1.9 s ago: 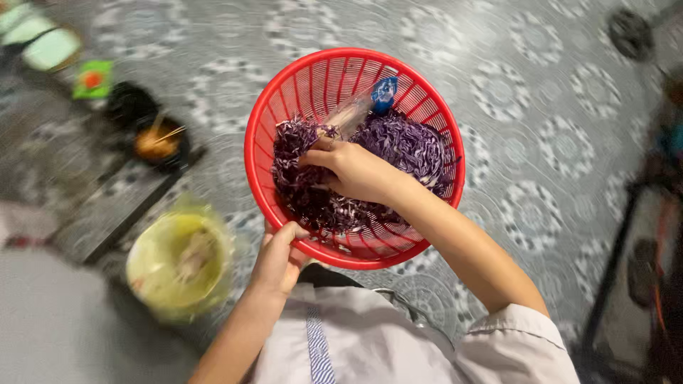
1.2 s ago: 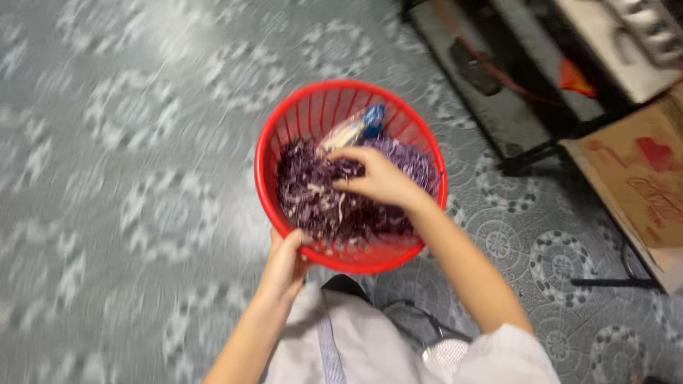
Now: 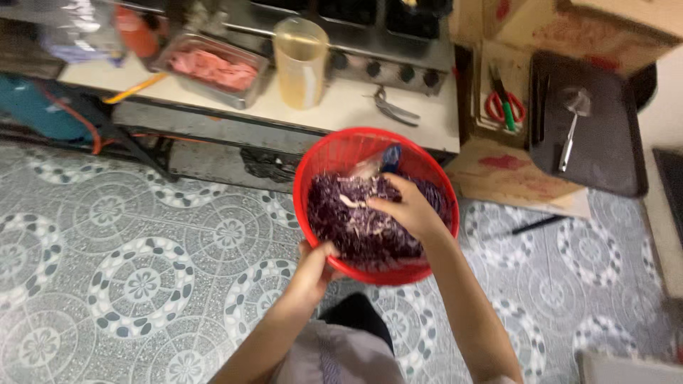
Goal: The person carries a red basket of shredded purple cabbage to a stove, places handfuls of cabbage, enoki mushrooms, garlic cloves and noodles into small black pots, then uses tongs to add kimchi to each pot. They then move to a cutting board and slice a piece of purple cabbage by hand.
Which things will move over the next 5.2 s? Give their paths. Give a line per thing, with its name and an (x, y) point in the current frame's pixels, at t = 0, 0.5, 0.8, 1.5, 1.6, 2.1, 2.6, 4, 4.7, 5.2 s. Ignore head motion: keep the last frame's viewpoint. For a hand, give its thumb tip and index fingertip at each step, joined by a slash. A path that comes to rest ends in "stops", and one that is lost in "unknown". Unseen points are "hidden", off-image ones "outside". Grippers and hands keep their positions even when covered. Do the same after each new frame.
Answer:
red plastic basket of shredded cabbage: (376, 206) (392, 146) (387, 150) (397, 142) stops
clear and blue enoki mushroom bag: (376, 163) (398, 104) (395, 105) (402, 92) stops
handful of shredded purple cabbage: hidden hidden (417, 91) (435, 20) outside outside (416, 4) stops
handful of shredded purple cabbage: hidden hidden hidden hidden hidden hidden hidden hidden (391, 105) (397, 30)
left hand: (334, 249)/(323, 236) (370, 185)/(361, 174) (363, 184)/(357, 175) (358, 140)/(335, 135) (366, 128)/(344, 118) (370, 121)/(354, 109) (372, 119)/(357, 107) (346, 117)/(345, 121) (358, 110)/(352, 111) (363, 111)/(360, 109)
right hand: (368, 204)/(366, 186) (412, 129)/(408, 118) (404, 113)/(400, 105) (426, 46)/(418, 42) (432, 18)/(426, 14) (414, 10)/outside outside (373, 158)/(366, 148) (399, 120)/(388, 112) (400, 44)/(386, 37)

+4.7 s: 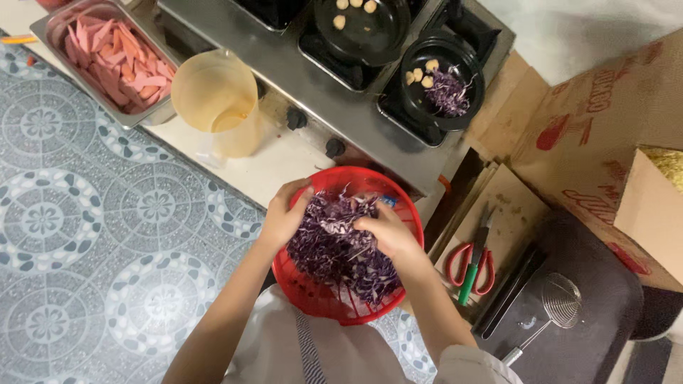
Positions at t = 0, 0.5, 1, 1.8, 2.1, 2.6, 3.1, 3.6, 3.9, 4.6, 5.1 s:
handful of shredded purple cabbage: (347, 213) (393, 131) (369, 50) (384, 37) stops
handful of shredded purple cabbage: hidden hidden hidden hidden hidden hidden (315, 215) (341, 219) (352, 222) outside outside
left hand: (308, 191)/(307, 182) (317, 193)/(320, 183) (314, 204)/(313, 192) (318, 210)/(314, 200) (310, 209)/(302, 188) (281, 219)/(281, 201) (278, 208)/(279, 193) (289, 210)/(299, 176) (304, 210)/(313, 180) (266, 55)/(277, 25) (253, 39)/(258, 7)
right hand: (358, 225)/(353, 204) (404, 132)/(393, 110) (370, 43)/(378, 28) (395, 38)/(395, 27) (360, 176)/(355, 168) (299, 254)/(295, 213) (318, 224)/(315, 210) (348, 216)/(346, 208) (359, 216)/(354, 211) outside outside

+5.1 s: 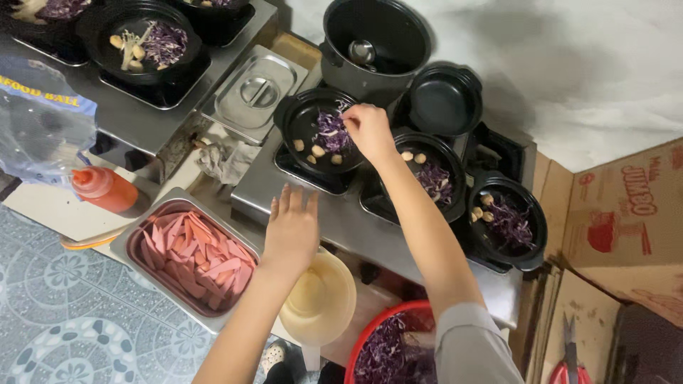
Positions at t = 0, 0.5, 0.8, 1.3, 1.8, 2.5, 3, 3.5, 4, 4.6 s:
red plastic basket of shredded cabbage: (406, 352) (406, 352) (406, 352) (406, 352) (406, 352) (406, 352) (406, 352) (406, 352) (405, 374) outside
clear and blue enoki mushroom bag: (419, 339) (419, 339) (419, 339) (419, 339) (419, 339) (419, 339) (419, 339) (419, 339) (438, 350) outside
small handful of shredded purple cabbage: hidden hidden hidden hidden (428, 336) (335, 114) (335, 123) hidden hidden hidden
left hand: (310, 217)/(312, 188) (407, 320)/(409, 290) (393, 337)/(397, 316) (387, 329)/(391, 305) (387, 294)/(397, 271) (310, 222)/(317, 195) (328, 242)/(338, 212) (397, 346)/(404, 315) (387, 342)/(397, 323) outside
right hand: (345, 122)/(343, 114) (435, 263)/(437, 255) (409, 345)/(410, 336) (371, 364)/(374, 348) (430, 336)/(428, 321) (352, 118)/(347, 102) (367, 128)/(369, 124) (418, 351)/(412, 346) outside outside

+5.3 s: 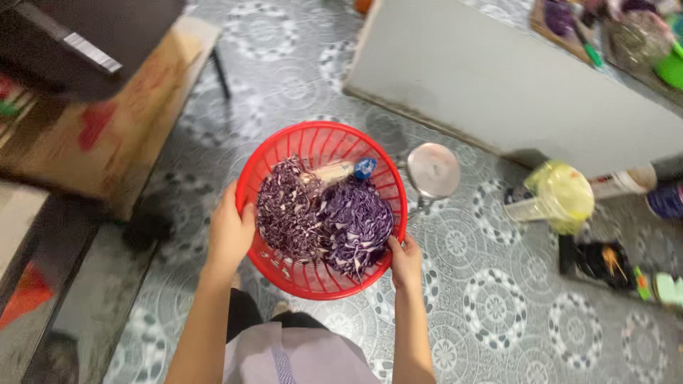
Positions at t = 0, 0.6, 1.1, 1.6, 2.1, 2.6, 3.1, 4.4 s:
red plastic basket of shredded cabbage: (321, 210) (398, 134) (437, 47) outside outside outside outside hidden
clear and blue enoki mushroom bag: (341, 171) (424, 109) (457, 30) outside outside outside outside (238, 90)
left hand: (250, 204)/(237, 180) (349, 114)/(350, 102) (398, 32)/(395, 26) outside outside outside outside (243, 107)/(226, 106)
right hand: (389, 233)/(389, 224) (440, 171)/(440, 168) (469, 84)/(472, 82) (481, 24)/(484, 20) outside outside outside (247, 64)/(237, 59)

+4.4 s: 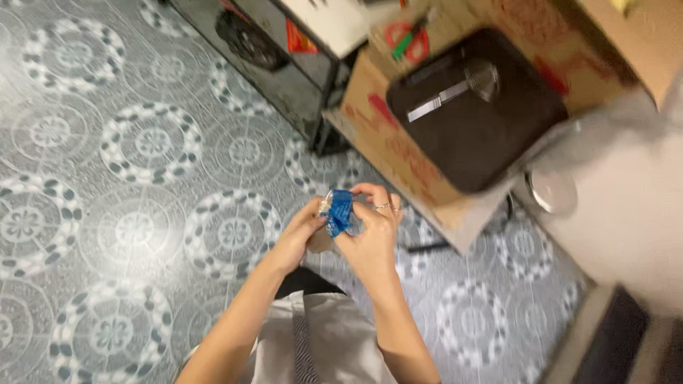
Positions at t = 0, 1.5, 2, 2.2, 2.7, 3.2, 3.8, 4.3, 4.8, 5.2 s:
clear and blue enoki mushroom bag: (333, 219) outside outside outside outside outside outside outside outside outside
left hand: (322, 221)/(334, 210) outside outside outside outside outside outside outside outside outside
right hand: (336, 222)/(343, 213) outside outside outside outside outside outside outside outside outside

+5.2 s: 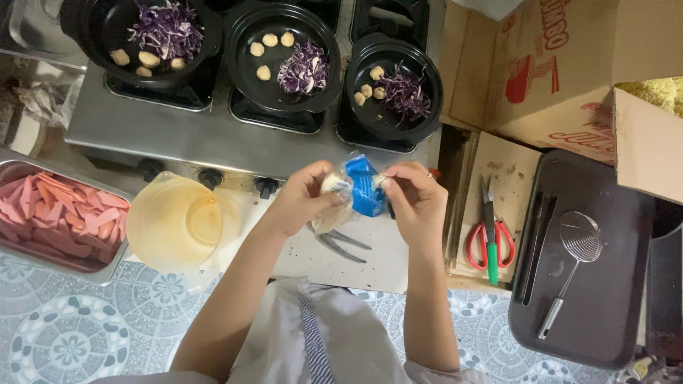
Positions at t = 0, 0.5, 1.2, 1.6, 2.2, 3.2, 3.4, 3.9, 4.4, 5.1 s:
clear and blue enoki mushroom bag: (350, 192) (341, 191) (302, 173) (333, 188) (312, 180) (302, 174) (295, 179) (305, 186) (295, 188) (235, 161)
bunch of white enoki mushrooms: (381, 181) (381, 173) (390, 160) (358, 170) (351, 187) (391, 152) (396, 100) (377, 105) stops
small bunch of white enoki mushrooms: hidden hidden hidden hidden (327, 197) (314, 192) (307, 193) (316, 198) (317, 189) (264, 67)
left hand: (343, 201)/(340, 186) (333, 196)/(330, 185) (308, 176)/(302, 159) (344, 191)/(344, 168) (323, 183)/(317, 163) (312, 173)/(308, 156) (302, 178)/(300, 163) (312, 190)/(309, 175) (306, 190)/(301, 170) (229, 166)/(246, 157)
right hand: (386, 182)/(388, 175) (406, 168)/(408, 161) (429, 142)/(430, 134) (359, 176)/(358, 158) (356, 174)/(354, 165) (409, 141)/(406, 136) (420, 96)/(418, 94) (404, 112)/(389, 102) (316, 184)/(310, 170) (279, 77)/(277, 64)

